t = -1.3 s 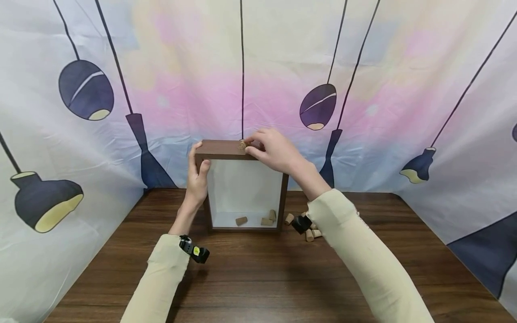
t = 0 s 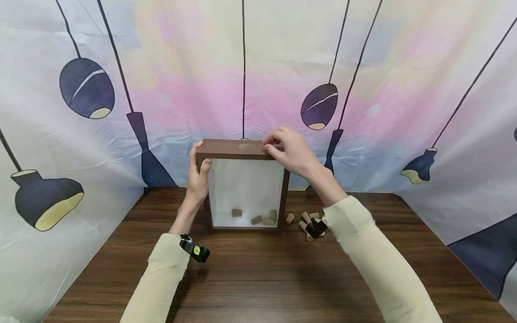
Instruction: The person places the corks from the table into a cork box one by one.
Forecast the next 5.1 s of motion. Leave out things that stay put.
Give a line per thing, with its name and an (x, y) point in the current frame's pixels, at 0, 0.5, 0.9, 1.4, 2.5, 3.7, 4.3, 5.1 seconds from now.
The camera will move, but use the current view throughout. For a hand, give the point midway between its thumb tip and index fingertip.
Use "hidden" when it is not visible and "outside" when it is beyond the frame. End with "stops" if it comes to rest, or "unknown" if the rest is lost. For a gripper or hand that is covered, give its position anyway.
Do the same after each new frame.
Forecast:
pale tan cork: hidden (319, 233) (319, 233) (319, 233) (317, 232) (315, 228) (312, 215) (310, 184)
right hand: (259, 146) (291, 153) (301, 176) (303, 202) (309, 230) (309, 227) (307, 214) (304, 184)

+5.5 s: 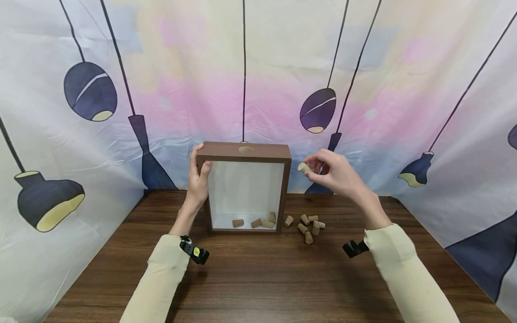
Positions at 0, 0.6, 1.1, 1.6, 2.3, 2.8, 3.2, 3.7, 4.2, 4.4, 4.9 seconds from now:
pale tan cork: (304, 168) (288, 150) (260, 142) (246, 143) (244, 144) (250, 218) stops
right hand: (299, 169) (283, 151) (256, 144) (242, 143) (239, 143) (249, 144) (268, 154) (292, 168) (301, 190) (301, 197) (304, 213)

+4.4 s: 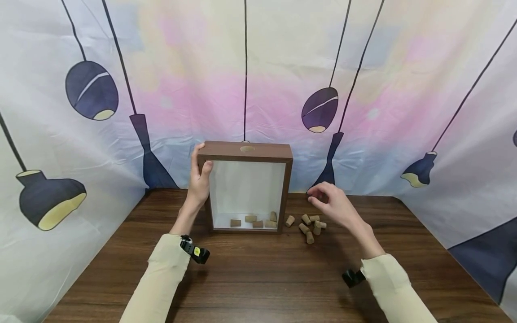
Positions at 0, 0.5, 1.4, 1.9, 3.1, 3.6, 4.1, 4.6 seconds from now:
tan cork: (317, 231) (317, 231) (316, 230) (316, 230) (318, 222) (313, 213) (309, 182) (299, 152)
right hand: (302, 197) (306, 213) (311, 228) (311, 228) (314, 222) (312, 211) (307, 181) (297, 151)

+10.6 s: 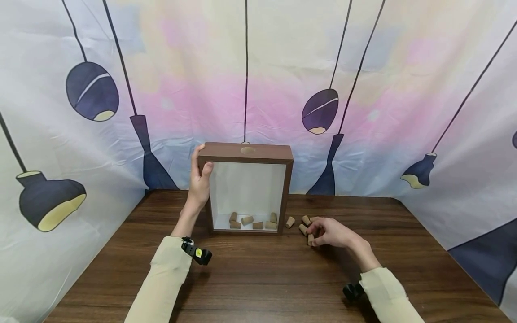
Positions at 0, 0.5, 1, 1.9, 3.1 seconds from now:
tan cork: (311, 240) (306, 225) (305, 212) (306, 164) (253, 136)
right hand: (303, 239) (300, 225) (300, 214) (303, 165) (249, 137)

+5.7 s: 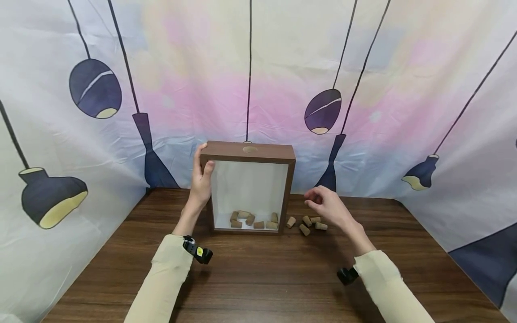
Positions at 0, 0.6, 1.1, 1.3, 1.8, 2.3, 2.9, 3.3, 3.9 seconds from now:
tan cork: (305, 230) (305, 230) (305, 230) (304, 229) (303, 230) (298, 231) (297, 234) (300, 224) (306, 188)
right hand: (300, 200) (300, 219) (300, 225) (300, 229) (299, 230) (296, 231) (292, 234) (295, 226) (302, 190)

